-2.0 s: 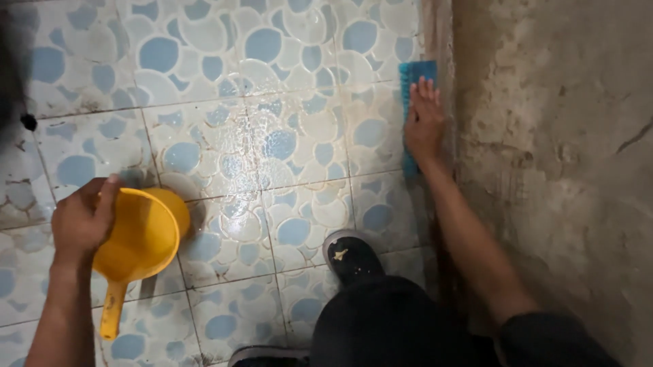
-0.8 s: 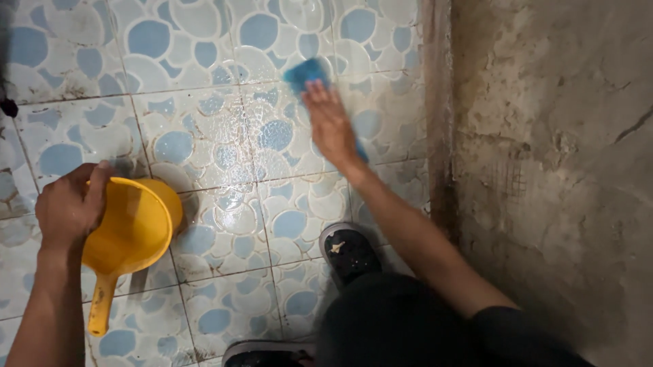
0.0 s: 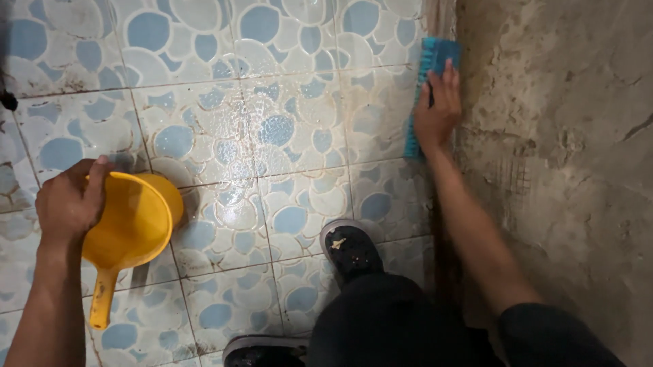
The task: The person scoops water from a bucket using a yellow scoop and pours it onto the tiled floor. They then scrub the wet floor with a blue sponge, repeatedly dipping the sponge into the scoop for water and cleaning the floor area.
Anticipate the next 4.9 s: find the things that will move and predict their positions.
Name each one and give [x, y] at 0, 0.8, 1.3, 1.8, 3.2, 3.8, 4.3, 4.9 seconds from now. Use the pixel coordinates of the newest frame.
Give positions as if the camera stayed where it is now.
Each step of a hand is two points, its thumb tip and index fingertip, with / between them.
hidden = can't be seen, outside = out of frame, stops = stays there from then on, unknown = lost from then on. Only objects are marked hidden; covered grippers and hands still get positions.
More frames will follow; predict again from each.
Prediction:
yellow plastic water scoop: [127, 220] [122, 220] [126, 218] [123, 218] [82, 236] [100, 223] [67, 230] [63, 233]
blue scrubbing sponge brush: [432, 99] [421, 117] [398, 91] [340, 154] [277, 144] [366, 100] [273, 168] [262, 120]
left hand: [102, 159]/[111, 168] [92, 156]/[104, 169] [100, 154]/[111, 168] [103, 159]/[112, 165] [187, 162]/[213, 165] [46, 224]/[47, 240] [23, 229]/[34, 237] [25, 228]/[35, 232]
right hand: [427, 84]/[428, 72] [404, 108]/[417, 90] [379, 74]/[388, 54] [322, 153]/[318, 138] [256, 153]/[249, 143] [351, 84]/[355, 66] [255, 173]/[243, 160] [242, 125]/[233, 109]

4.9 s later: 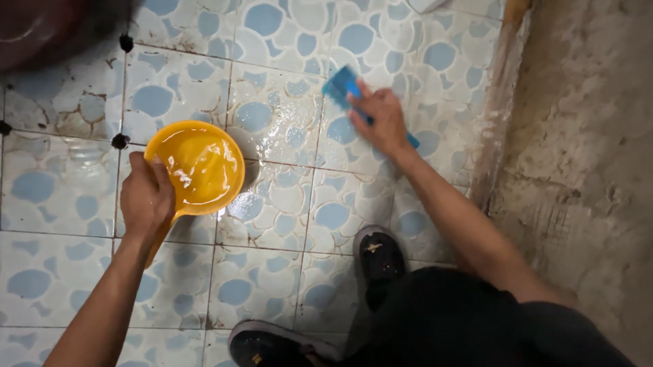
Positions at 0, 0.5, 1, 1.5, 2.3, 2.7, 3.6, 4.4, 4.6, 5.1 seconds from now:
blue scrubbing sponge brush: [371, 109] [379, 94] [386, 97] [376, 145] [373, 142] [378, 140] [379, 143] [365, 160] [360, 113] [335, 128]
right hand: [350, 111]/[349, 94] [354, 104]/[351, 90] [361, 110]/[357, 96] [354, 161]/[347, 149] [350, 155]/[346, 143] [355, 151]/[349, 140] [355, 151]/[350, 141] [341, 169]/[338, 161] [333, 121]/[330, 110] [310, 134]/[304, 123]

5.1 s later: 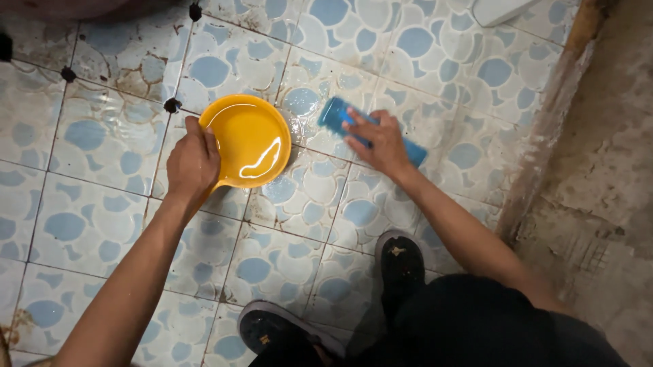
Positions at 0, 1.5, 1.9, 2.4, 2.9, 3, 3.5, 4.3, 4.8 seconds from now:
yellow plastic water scoop: [244, 142] [245, 141] [236, 139] [225, 146] [232, 146] [231, 142] [230, 148] [233, 148] [235, 151]
blue scrubbing sponge brush: [372, 134] [334, 125] [340, 119] [346, 120] [333, 111] [327, 106] [345, 91] [345, 83] [332, 90]
left hand: [208, 129]/[204, 133] [205, 130]/[201, 128] [193, 130]/[194, 127] [184, 140]/[183, 136] [194, 134]/[190, 131] [196, 133]/[191, 130] [194, 130]/[192, 117] [194, 136]/[197, 121] [197, 141]/[199, 124]
right hand: [348, 135]/[344, 124] [304, 129]/[298, 117] [314, 125]/[308, 113] [327, 132]/[316, 113] [304, 117]/[298, 106] [299, 113]/[292, 102] [319, 86]/[313, 72] [320, 86]/[315, 72] [304, 94]/[297, 83]

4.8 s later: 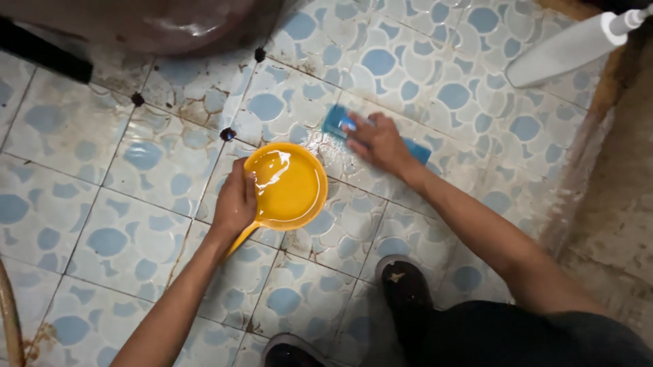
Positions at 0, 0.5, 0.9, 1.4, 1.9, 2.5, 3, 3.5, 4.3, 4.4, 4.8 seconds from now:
yellow plastic water scoop: [284, 187] [285, 187] [279, 189] [270, 189] [269, 188] [266, 192] [265, 193] stops
blue scrubbing sponge brush: [377, 139] [381, 147] [380, 149] [392, 151] [387, 166] [390, 152] [389, 161] [380, 180] [407, 136] [403, 150] [411, 137]
left hand: [252, 174]/[255, 159] [250, 181]/[250, 164] [244, 185]/[243, 170] [236, 188]/[233, 175] [237, 190]/[233, 179] [234, 185]/[233, 177] stops
right hand: [350, 140]/[345, 129] [355, 145]/[350, 135] [355, 151]/[350, 141] [364, 155]/[359, 144] [362, 172]/[355, 163] [364, 158]/[357, 146] [364, 169]/[357, 157] [356, 183]/[347, 175] [381, 135]/[378, 121] [376, 155]/[372, 143] [385, 136]/[383, 121]

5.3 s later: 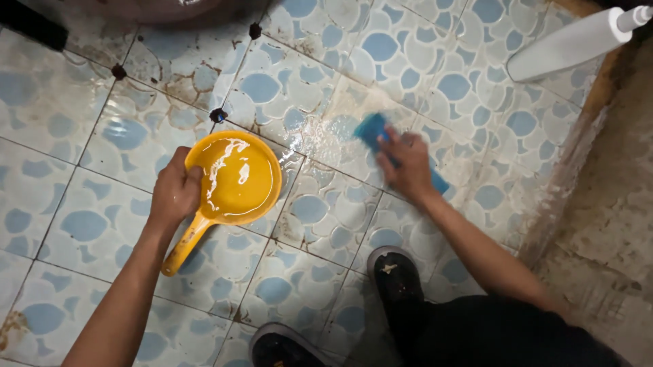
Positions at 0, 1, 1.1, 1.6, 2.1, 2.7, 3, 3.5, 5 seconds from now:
blue scrubbing sponge brush: [402, 157] [415, 123] [405, 131] [421, 136] [425, 144] [430, 138] [415, 133] [408, 145] [384, 117]
right hand: [379, 153]/[376, 138] [394, 115]/[395, 100] [383, 128]/[383, 112] [395, 133]/[396, 120] [399, 140]/[398, 127] [403, 134]/[403, 122] [390, 128]/[388, 115] [380, 142]/[379, 129] [354, 124]/[348, 111]

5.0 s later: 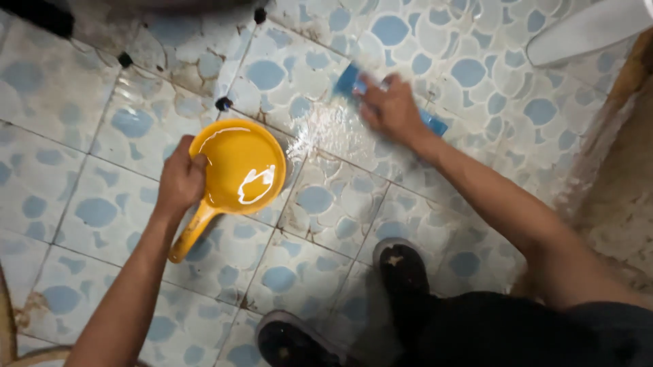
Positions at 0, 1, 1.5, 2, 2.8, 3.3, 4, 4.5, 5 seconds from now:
blue scrubbing sponge brush: [391, 102] [386, 109] [369, 141] [380, 167] [405, 190] [367, 162] [427, 196] [423, 199] [479, 213]
left hand: [200, 157]/[203, 152] [200, 158]/[205, 151] [199, 158]/[203, 151] [200, 158]/[205, 149] [204, 156]/[209, 148] [208, 156]/[209, 154] [212, 156]/[212, 153] [213, 157]/[210, 155] [208, 160]/[205, 158]
right hand: [360, 109]/[354, 96] [356, 112]/[350, 99] [342, 147]/[332, 136] [355, 174]/[347, 165] [382, 194]/[373, 186] [341, 164]/[331, 159] [399, 196]/[391, 188] [400, 200]/[389, 193] [452, 223]/[448, 210]

